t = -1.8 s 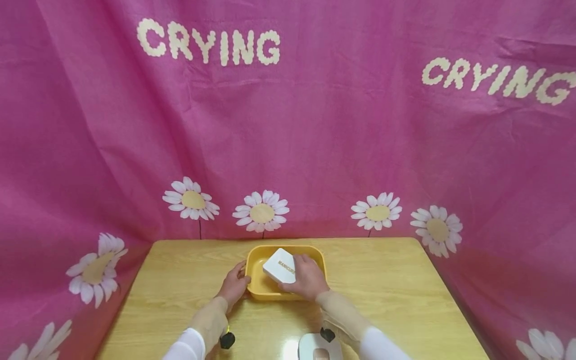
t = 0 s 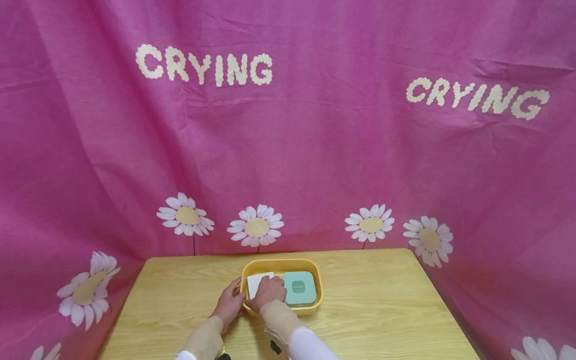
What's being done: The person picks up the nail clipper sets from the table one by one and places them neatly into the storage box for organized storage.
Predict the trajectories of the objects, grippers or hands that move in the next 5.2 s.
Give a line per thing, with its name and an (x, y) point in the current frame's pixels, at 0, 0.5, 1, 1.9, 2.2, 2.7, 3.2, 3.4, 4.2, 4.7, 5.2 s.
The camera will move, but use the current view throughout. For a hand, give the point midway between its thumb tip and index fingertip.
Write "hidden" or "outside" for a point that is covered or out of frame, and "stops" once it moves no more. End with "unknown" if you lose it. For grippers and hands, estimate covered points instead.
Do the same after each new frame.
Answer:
right hand: (263, 288) (262, 282) (262, 284) (263, 283) (266, 275) (276, 282) (301, 304) (307, 316) (311, 356) outside outside

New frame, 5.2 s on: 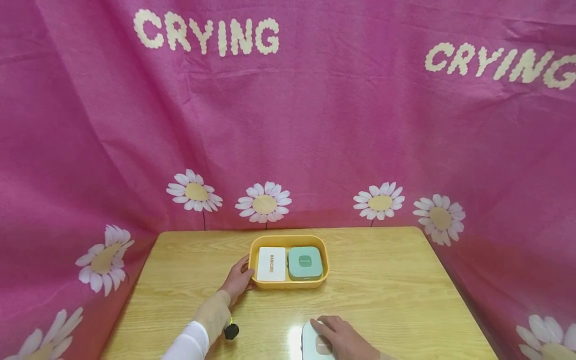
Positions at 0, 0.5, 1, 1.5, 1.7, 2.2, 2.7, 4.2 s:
white rounded manicure case with brown label: (323, 344) (323, 343) (324, 333) (325, 318) (326, 307) (326, 283) (320, 273) (303, 258)
right hand: (315, 335) (314, 334) (317, 328) (320, 313) (322, 302) (324, 279) (318, 272) (302, 257)

